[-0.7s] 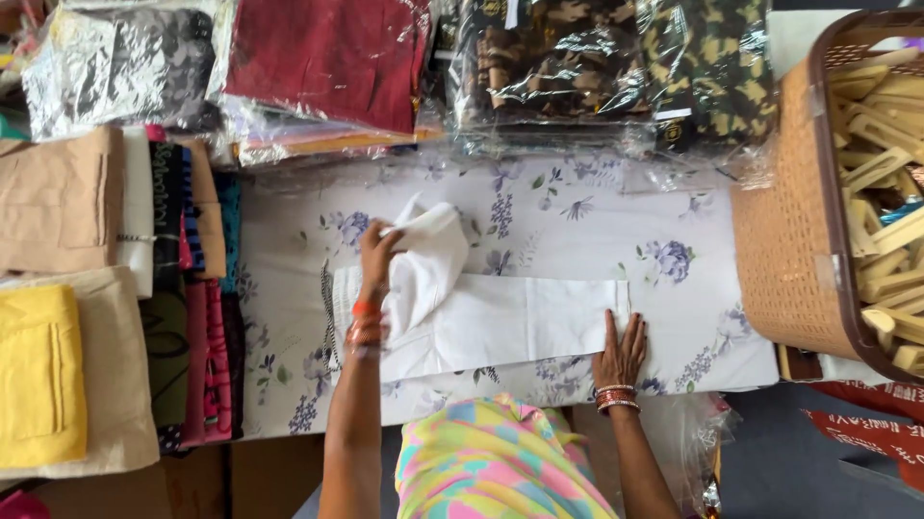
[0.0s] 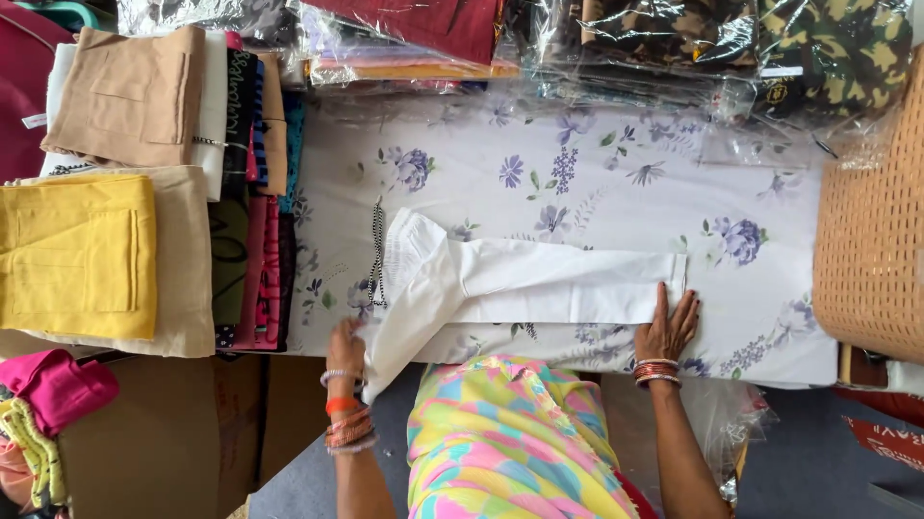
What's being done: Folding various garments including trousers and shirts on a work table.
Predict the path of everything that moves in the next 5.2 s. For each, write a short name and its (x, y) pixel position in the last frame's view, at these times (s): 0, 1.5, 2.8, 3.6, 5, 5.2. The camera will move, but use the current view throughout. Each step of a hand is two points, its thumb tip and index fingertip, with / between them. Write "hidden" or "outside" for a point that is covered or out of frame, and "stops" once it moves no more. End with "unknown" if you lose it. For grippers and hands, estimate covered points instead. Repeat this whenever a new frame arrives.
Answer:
white trousers: (505, 283) (529, 257) (522, 256) (530, 256) (534, 298) (538, 293)
left hand: (359, 339)/(360, 323) (390, 203)/(391, 177) (392, 297)/(395, 282) (403, 290)/(404, 285) (486, 276)/(497, 265) (460, 258)/(458, 239)
right hand: (651, 319)/(666, 282) (682, 241)/(699, 229) (675, 285)/(682, 290) (673, 288)/(688, 286) (600, 295)/(622, 272) (631, 289)/(663, 268)

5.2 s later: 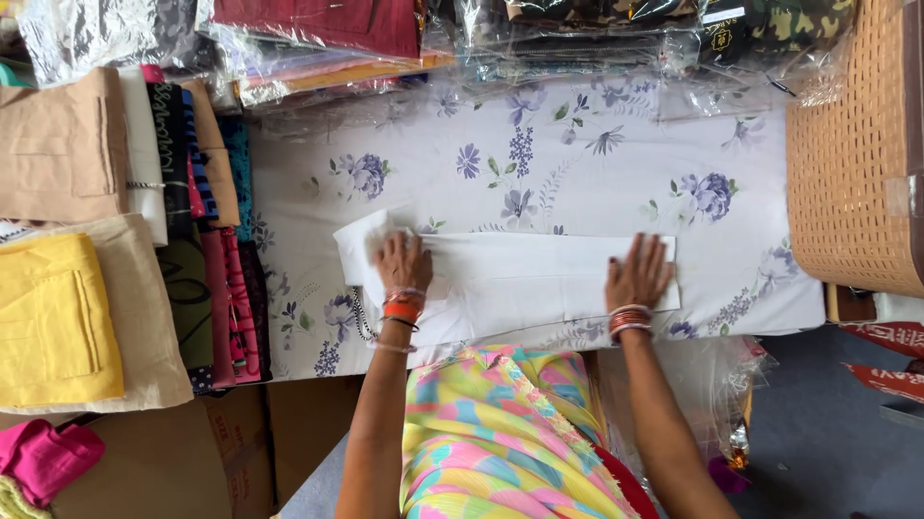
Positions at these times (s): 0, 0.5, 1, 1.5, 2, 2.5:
left hand: (428, 258)/(423, 238) (420, 238)/(416, 241) (408, 256)/(407, 253) (411, 252)/(399, 245) (396, 233)/(400, 226) (458, 251)/(451, 240)
right hand: (605, 257)/(633, 230) (625, 252)/(655, 225) (625, 252)/(654, 225) (626, 253)/(655, 225) (626, 253)/(655, 225) (583, 259)/(619, 232)

